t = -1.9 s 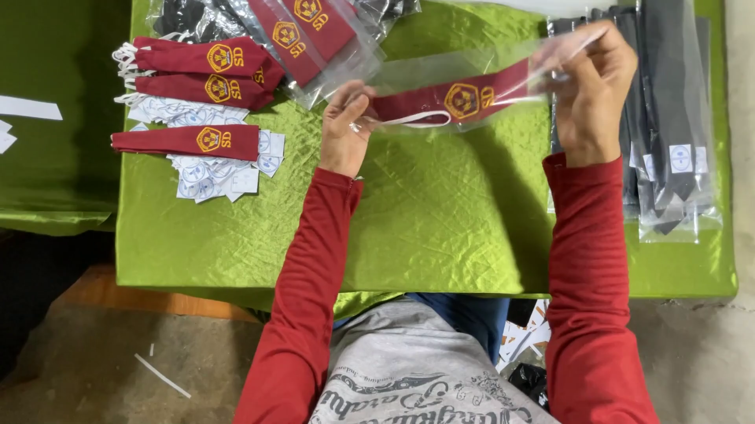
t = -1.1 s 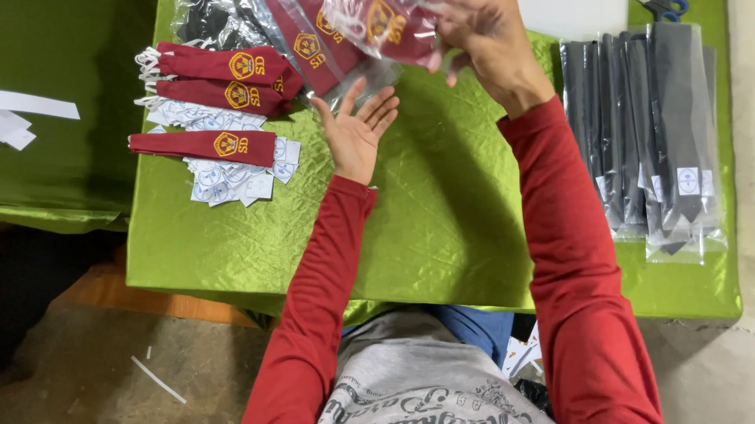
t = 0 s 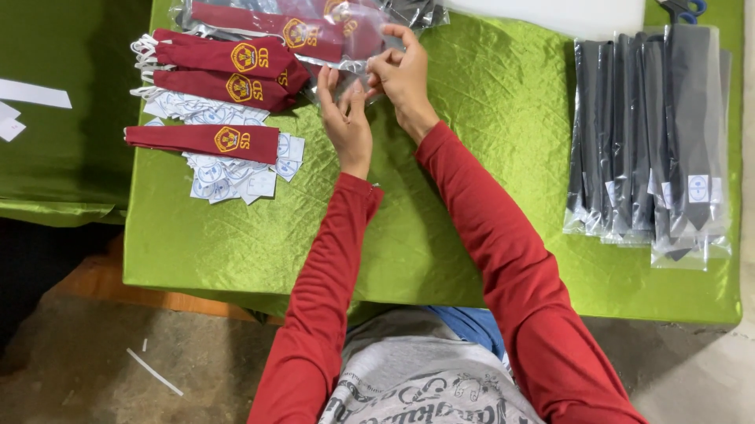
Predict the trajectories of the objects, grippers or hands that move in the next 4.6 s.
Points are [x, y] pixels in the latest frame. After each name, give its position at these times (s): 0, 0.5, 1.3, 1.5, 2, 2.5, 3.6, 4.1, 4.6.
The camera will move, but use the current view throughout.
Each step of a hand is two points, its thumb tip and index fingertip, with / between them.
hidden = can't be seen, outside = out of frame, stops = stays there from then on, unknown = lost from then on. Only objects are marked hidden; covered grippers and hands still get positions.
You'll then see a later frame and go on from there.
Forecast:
red SD tie in clear plastic sleeve: [287, 29] [391, 15] [397, 1] outside outside outside stops
red SD tie with white elastic loop: [208, 139] [208, 139] [208, 139] [208, 139] [208, 139] [208, 139] [443, 148] [460, 121] [471, 130]
left hand: [356, 87]/[326, 67] [381, 81]/[354, 51] [381, 37]/outside [379, 21]/outside [361, 23]/outside [185, 90]/[171, 79] [424, 109]/[431, 98] [347, 112]/[345, 89] [278, 115]/[268, 95]
right hand: [370, 67]/[379, 31] [381, 85]/[391, 88] [392, 88]/[383, 89] [393, 79]/[391, 76] [395, 74]/[390, 72] [426, 89]/[422, 89] [456, 152]/[418, 116] [473, 136]/[476, 118] [508, 121]/[515, 103]

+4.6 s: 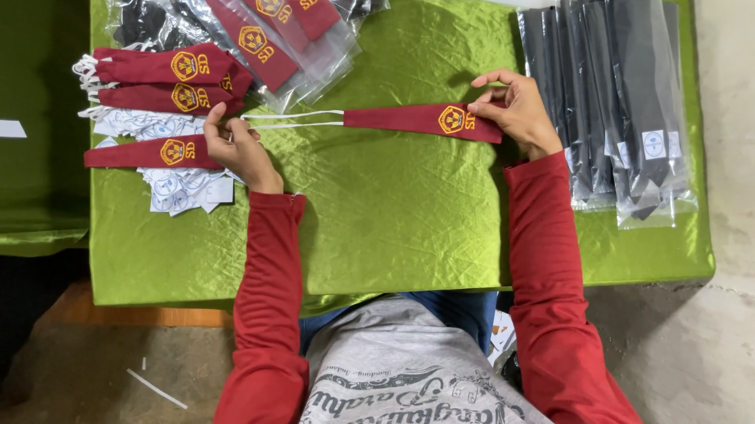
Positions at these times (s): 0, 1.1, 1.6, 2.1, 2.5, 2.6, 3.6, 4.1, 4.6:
red SD tie with white elastic loop: [425, 119] [421, 118] [409, 128] [404, 134] [423, 135] [441, 141] [440, 156] [434, 167] [429, 177]
left hand: [236, 125]/[224, 105] [366, 128]/[357, 109] [381, 91]/[379, 113] [370, 101]/[393, 98] [427, 139]/[431, 146] [437, 148]/[446, 152] [461, 176]/[468, 189] [427, 211]/[407, 220] [415, 130]/[410, 94]
right hand: [468, 105]/[474, 86] [442, 105]/[443, 83] [389, 130]/[387, 131] [401, 122]/[405, 111] [410, 103]/[405, 98] [430, 80]/[429, 79] [427, 59]/[422, 66] [418, 78]/[418, 86] [400, 95]/[402, 94]

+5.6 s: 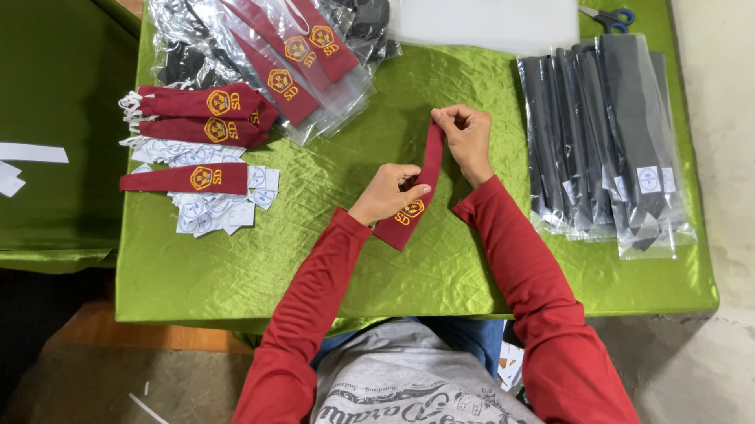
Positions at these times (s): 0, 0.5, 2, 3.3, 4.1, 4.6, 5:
red SD tie with white elastic loop: [427, 179] [424, 185] [431, 188] [425, 194] [408, 172] [426, 132] [424, 127]
left hand: [427, 190]/[418, 192] [419, 208]/[413, 180] [447, 168]/[436, 193] [393, 196]/[395, 182] [380, 114]/[381, 110] [341, 128]/[338, 116] [392, 142]/[399, 113]
right hand: [431, 107]/[433, 111] [427, 112]/[427, 113] [427, 117]/[422, 115] [425, 116]/[421, 116] [402, 182]/[389, 143] [471, 119]/[476, 105] [434, 135]/[439, 100]

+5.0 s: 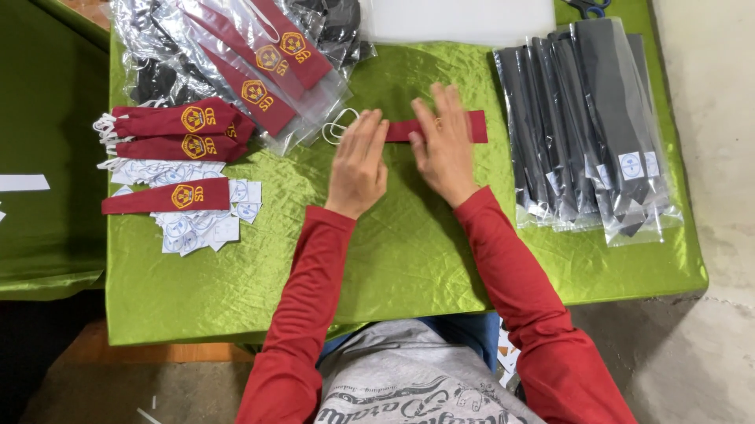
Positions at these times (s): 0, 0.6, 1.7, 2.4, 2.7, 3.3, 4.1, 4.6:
red SD tie with white elastic loop: [405, 131] [404, 124] [415, 133] [419, 133] [410, 135] [406, 196] stops
left hand: [373, 149]/[378, 119] [346, 143]/[336, 120] [310, 128]/[302, 143] [363, 154]/[363, 126] [368, 158]/[360, 125] [392, 172]/[370, 120] [399, 156]/[405, 150] [383, 141]/[394, 142]
right hand: [417, 137]/[418, 102] [442, 123]/[452, 117] [469, 109]/[481, 129] [448, 121]/[466, 96] [395, 152]/[398, 115] [385, 147]/[385, 182] [387, 156]/[379, 164] [383, 165]/[393, 172]

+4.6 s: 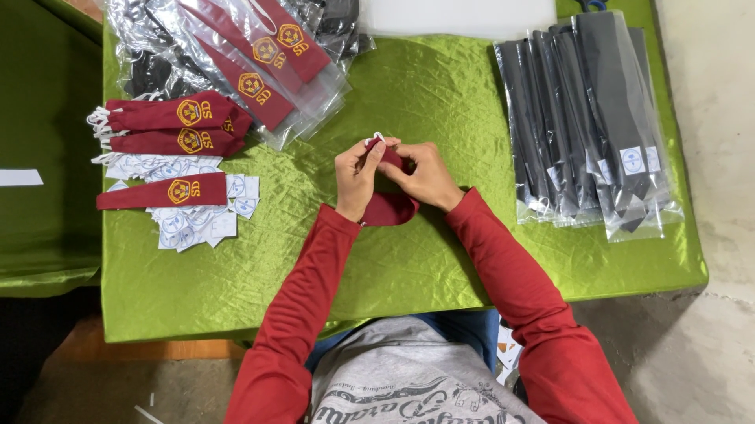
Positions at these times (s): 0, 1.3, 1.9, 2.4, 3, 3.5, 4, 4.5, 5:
red SD tie with white elastic loop: [406, 198] [415, 169] [413, 183] [408, 182] [410, 184] [405, 183] [406, 180] stops
left hand: [384, 141]/[395, 142] [416, 184]/[439, 191] [413, 196]/[402, 222] [395, 131]/[378, 93] [409, 167]/[388, 124] [402, 193]/[386, 160] [389, 129]/[382, 110] [385, 116]/[384, 97] [383, 106]/[384, 96]
right hand: [384, 164]/[394, 172] [419, 90]/[416, 112] [407, 103]/[408, 118] [401, 103]/[399, 112] [403, 101]/[401, 112] [401, 100]/[401, 116] [403, 99]/[406, 118] [418, 96]/[423, 86] [451, 41]/[453, 39]

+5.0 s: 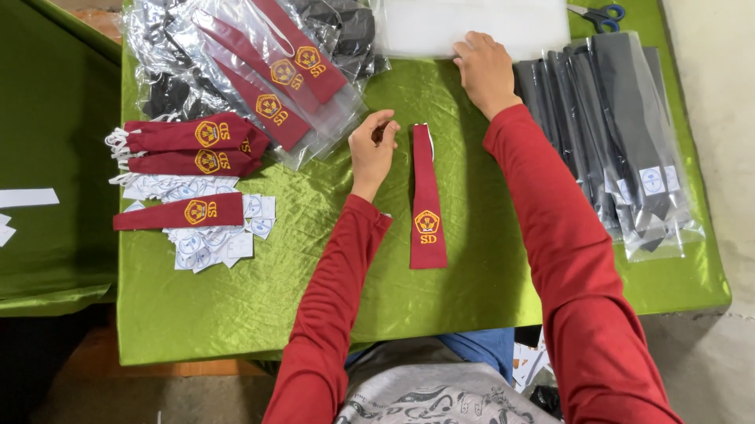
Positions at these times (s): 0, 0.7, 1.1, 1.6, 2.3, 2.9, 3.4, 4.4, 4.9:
red SD tie with white elastic loop: [426, 197] [426, 197] [426, 197] [426, 197] [426, 197] [426, 197] [426, 197] [411, 184] [412, 184]
clear plastic sleeve: hidden [437, 72] [406, 69] [388, 76] [389, 77] [400, 74] [405, 76] [402, 124] [410, 168]
left hand: [393, 124]/[394, 113] [397, 115]/[388, 93] [382, 104]/[402, 100] [390, 117]/[387, 107] [398, 121]/[391, 110] [393, 127]/[377, 100] [395, 133]/[377, 96] [422, 253]/[397, 213] [421, 253]/[401, 219]
right hand: [460, 58]/[462, 56] [444, 6]/[438, 17] [424, 25]/[417, 27] [427, 84]/[429, 58] [425, 112]/[428, 114] [427, 112]/[432, 116] [425, 121]/[431, 122] [432, 193]/[434, 191] [435, 255]/[434, 252]

